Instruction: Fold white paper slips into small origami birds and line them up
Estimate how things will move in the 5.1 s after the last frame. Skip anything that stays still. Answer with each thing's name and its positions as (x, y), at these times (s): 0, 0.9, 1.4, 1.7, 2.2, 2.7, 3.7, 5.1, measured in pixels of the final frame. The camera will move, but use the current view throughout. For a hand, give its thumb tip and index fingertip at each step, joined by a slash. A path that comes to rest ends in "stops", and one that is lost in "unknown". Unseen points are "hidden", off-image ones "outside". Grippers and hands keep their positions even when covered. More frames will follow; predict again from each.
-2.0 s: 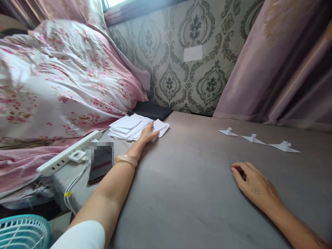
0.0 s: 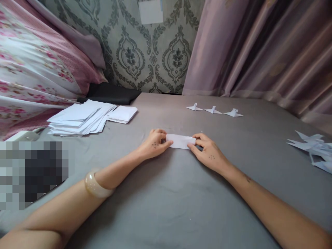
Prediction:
white paper slip: (181, 142) (181, 142) (180, 142) (181, 140) (192, 143) (188, 143) (183, 141) (185, 143)
left hand: (174, 142)/(166, 147) (171, 148)/(180, 150) (173, 147)/(171, 150) (174, 141)/(174, 142) (183, 147)/(184, 146) (183, 144)/(181, 144) (182, 143)/(178, 140) (186, 142)/(187, 142)
right hand: (190, 144)/(191, 151) (192, 146)/(181, 146) (190, 149)/(184, 147) (193, 140)/(188, 141) (199, 128)/(198, 130) (188, 143)/(188, 136) (191, 148)/(183, 146) (188, 140)/(192, 134)

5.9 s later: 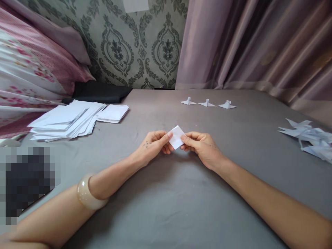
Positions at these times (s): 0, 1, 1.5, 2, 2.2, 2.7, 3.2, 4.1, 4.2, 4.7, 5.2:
left hand: (176, 134)/(173, 146) (171, 145)/(172, 146) (171, 144)/(171, 147) (172, 141)/(169, 145) (173, 141)/(169, 145) (174, 141)/(167, 145) (173, 141)/(168, 145) (171, 145)/(169, 144) (171, 145)/(169, 144) (171, 147)/(170, 144) (174, 146)/(169, 144)
right hand: (180, 136)/(178, 139) (183, 141)/(179, 143) (185, 144)/(184, 148) (183, 141)/(186, 147) (183, 141)/(187, 147) (183, 141)/(187, 147) (183, 143)/(186, 147) (182, 145)/(185, 145) (182, 145)/(185, 145) (184, 142)/(186, 139) unknown

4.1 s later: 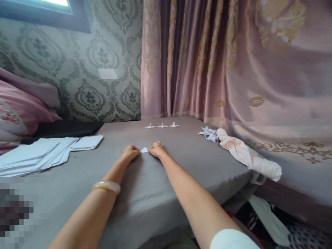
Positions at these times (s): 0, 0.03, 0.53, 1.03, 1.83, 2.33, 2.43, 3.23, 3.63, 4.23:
white paper slip: (145, 150) (145, 150) (144, 150) (145, 150) (144, 150) (145, 149) (148, 146) (146, 139) stops
left hand: (141, 153)/(139, 153) (140, 153)/(139, 153) (140, 153)/(139, 152) (142, 152)/(139, 152) (140, 152)/(138, 152) (143, 151)/(142, 149) (143, 148)/(144, 147) (144, 137)/(144, 138) stops

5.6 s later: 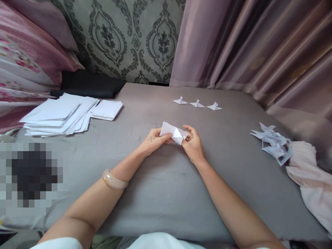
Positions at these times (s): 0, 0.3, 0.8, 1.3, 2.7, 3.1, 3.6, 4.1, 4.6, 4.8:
left hand: (174, 135)/(175, 135) (174, 132)/(179, 141) (178, 137)/(169, 128) (166, 131)/(162, 127) (170, 145)/(169, 146) (169, 141)/(168, 142) (169, 141)/(169, 141) (170, 144)/(171, 144) (169, 141)/(168, 141) (169, 141)/(169, 141)
right hand: (177, 135)/(183, 127) (175, 138)/(176, 134) (176, 137)/(178, 138) (180, 136)/(183, 127) (181, 147)/(175, 145) (179, 143)/(177, 144) (179, 142)/(177, 144) (181, 145)/(178, 146) (180, 142)/(178, 145) (179, 142)/(179, 145)

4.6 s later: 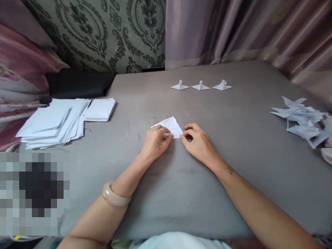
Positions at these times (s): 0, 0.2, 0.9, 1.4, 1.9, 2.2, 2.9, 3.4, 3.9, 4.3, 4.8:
white paper slip: (170, 127) (170, 127) (172, 128) (169, 128) (170, 128) (171, 127) (173, 128) (173, 127) (173, 127) (173, 123) (178, 126)
left hand: (171, 136)/(171, 136) (171, 136)/(171, 136) (172, 136)/(171, 135) (169, 136)/(164, 137) (161, 137)/(167, 135) (168, 133)/(167, 124) (172, 140)/(176, 140) (170, 141)/(182, 139) (168, 138)/(180, 134) (166, 132)/(165, 118) (168, 137)/(176, 132)
right hand: (184, 135)/(182, 139) (183, 136)/(183, 139) (190, 135)/(188, 131) (183, 140)/(173, 139) (183, 143)/(171, 139) (184, 144)/(171, 139) (191, 139)/(186, 137) (192, 138)/(186, 138) (184, 136)/(184, 135) (185, 134)/(180, 134) (188, 139)/(183, 138)

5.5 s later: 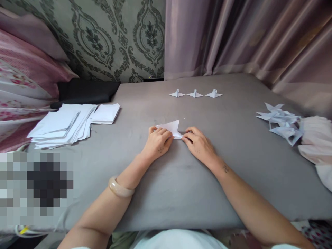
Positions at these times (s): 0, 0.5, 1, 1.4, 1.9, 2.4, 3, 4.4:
left hand: (172, 137)/(172, 138) (174, 136)/(172, 135) (172, 138)/(172, 130) (165, 136)/(170, 131) (173, 133)/(167, 124) (174, 140)/(177, 141) (170, 143)/(184, 140) (175, 140)/(173, 142)
right hand: (184, 138)/(182, 139) (185, 137)/(186, 138) (186, 140)/(177, 140) (185, 142)/(175, 138) (185, 143)/(174, 140) (190, 141)/(180, 141) (196, 139)/(188, 140) (185, 138)/(184, 141)

